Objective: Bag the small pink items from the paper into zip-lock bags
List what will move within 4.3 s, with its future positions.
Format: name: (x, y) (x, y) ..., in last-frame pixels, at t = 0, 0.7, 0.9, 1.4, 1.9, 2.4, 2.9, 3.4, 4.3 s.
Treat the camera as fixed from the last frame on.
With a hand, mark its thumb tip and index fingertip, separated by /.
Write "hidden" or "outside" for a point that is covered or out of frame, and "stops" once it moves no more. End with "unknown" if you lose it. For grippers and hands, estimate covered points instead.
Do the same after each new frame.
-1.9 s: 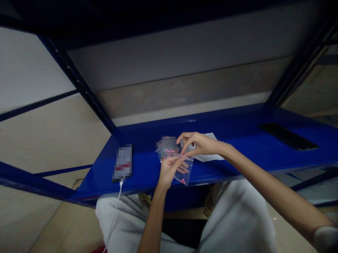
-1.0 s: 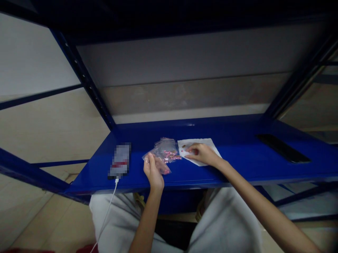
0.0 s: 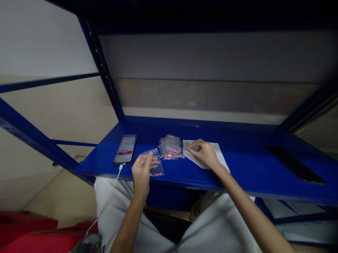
clear zip-lock bag with pink items: (154, 164) (179, 182) (182, 188) (176, 194) (178, 188) (175, 177) (180, 176) (183, 174) (179, 187)
small brown bead: (189, 147) (189, 147) (189, 147) (189, 147) (195, 152) (188, 151) (181, 156) (184, 158) hidden
small pink bead: (186, 149) (178, 167) hidden hidden hidden hidden hidden hidden hidden
left hand: (152, 153)/(152, 156) (185, 171)/(185, 174) (189, 182)/(188, 182) (182, 180)/(183, 185) (183, 177)/(181, 181) (176, 163)/(179, 165) (183, 164)/(185, 165) (185, 169)/(185, 167) (184, 174)/(187, 173)
right hand: (188, 148)/(189, 148) (182, 172)/(178, 169) (182, 179)/(175, 181) (197, 167)/(189, 162) (197, 155)/(194, 151) (189, 152)/(189, 143) (185, 156)/(181, 144) (188, 159)/(185, 144) (183, 177)/(174, 166)

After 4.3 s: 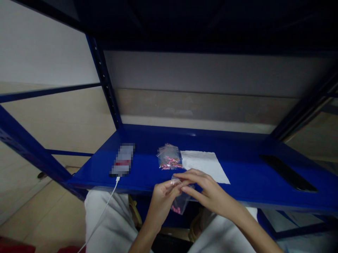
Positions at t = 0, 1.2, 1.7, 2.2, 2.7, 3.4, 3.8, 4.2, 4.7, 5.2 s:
clear zip-lock bag with pink items: (180, 200) (187, 174) (186, 177) (186, 179) (185, 181) (183, 178) (183, 178) (184, 181) (182, 179) (177, 155)
left hand: (185, 185)/(187, 184) (182, 164)/(181, 165) (181, 165)/(181, 165) (179, 166)/(184, 168) (182, 167)/(183, 169) (178, 166)/(178, 171) (179, 165)/(179, 168) (180, 167)/(182, 174) (177, 165)/(183, 171) (169, 145)/(168, 136)
right hand: (184, 189)/(175, 176) (187, 164)/(185, 165) (186, 163)/(184, 166) (183, 167)/(183, 171) (184, 167)/(184, 171) (185, 166)/(189, 174) (184, 167)/(184, 171) (185, 167)/(189, 174) (186, 166)/(187, 175) (180, 141)/(179, 144)

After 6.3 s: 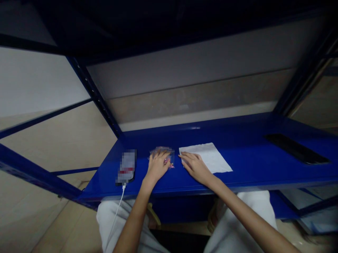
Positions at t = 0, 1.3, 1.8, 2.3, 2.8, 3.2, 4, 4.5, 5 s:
clear zip-lock bag with pink items: (164, 157) (187, 164) (169, 157) (160, 158) (160, 158) (160, 158) (160, 158) (160, 157) (188, 156)
left hand: (170, 160)/(172, 153) (190, 166)/(189, 159) (167, 152)/(165, 149) (169, 164)/(170, 158) (193, 215)/(198, 227) (182, 203)/(189, 219) (193, 209)/(196, 218) (166, 157)/(168, 155) (177, 157)/(182, 152)
right hand: (183, 162)/(178, 156) (192, 160)/(190, 160) (183, 151)/(180, 148) (197, 152)/(195, 149) (197, 155)/(195, 153) (195, 160)/(192, 159) (194, 160)/(192, 159) (194, 161)/(192, 160) (199, 153)/(193, 161)

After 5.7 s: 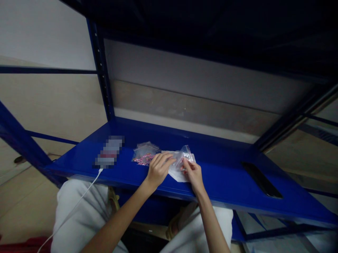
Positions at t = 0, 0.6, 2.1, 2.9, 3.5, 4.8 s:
clear zip-lock bag with pink items: (183, 159) (163, 148) (171, 164) (171, 163) (171, 164) (174, 171)
left hand: (169, 163)/(177, 162) (138, 147)/(140, 140) (173, 161)/(169, 170) (172, 162)/(169, 170) (170, 163)/(171, 168) (166, 181)/(169, 186)
right hand: (184, 160)/(181, 163) (166, 145)/(164, 149) (171, 169)/(170, 170) (171, 168)/(169, 170) (173, 165)/(172, 162) (173, 176)/(171, 165)

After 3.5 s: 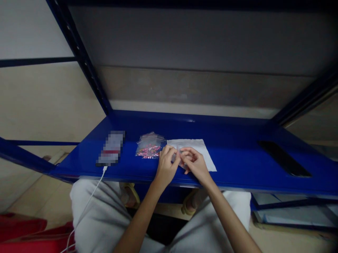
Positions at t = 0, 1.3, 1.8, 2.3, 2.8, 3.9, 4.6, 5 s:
clear zip-lock bag with pink items: (178, 155) (181, 165) (186, 159) (185, 163) (192, 148) (196, 144) (194, 145) (192, 145)
left hand: (178, 153)/(179, 158) (175, 175)/(179, 181) (176, 169)/(177, 176) (175, 164)/(177, 172) (185, 142)/(184, 147) (184, 149)/(185, 151) stops
right hand: (180, 156)/(180, 152) (182, 168)/(179, 157) (191, 159)/(188, 148) (183, 166)/(180, 150) (201, 140)/(188, 139) (202, 141)/(201, 141) (205, 141)/(204, 143) (201, 143)/(201, 143)

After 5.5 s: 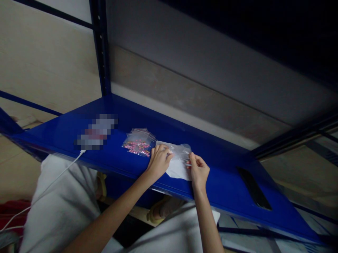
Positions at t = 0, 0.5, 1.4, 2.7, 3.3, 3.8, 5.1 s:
clear zip-lock bag with pink items: (181, 154) (181, 153) (183, 152) (186, 150) (179, 157) (175, 157) (173, 165)
left hand: (173, 155)/(172, 156) (172, 154)/(172, 155) (173, 154)/(173, 156) (170, 151)/(171, 147) (172, 152)/(173, 151) (175, 154)/(174, 154) (172, 152)/(173, 156)
right hand: (191, 154)/(189, 156) (188, 155)/(187, 154) (186, 154)/(186, 153) (188, 153)/(188, 153) (194, 154)/(190, 150) (180, 156)/(178, 154) (181, 155)/(178, 157)

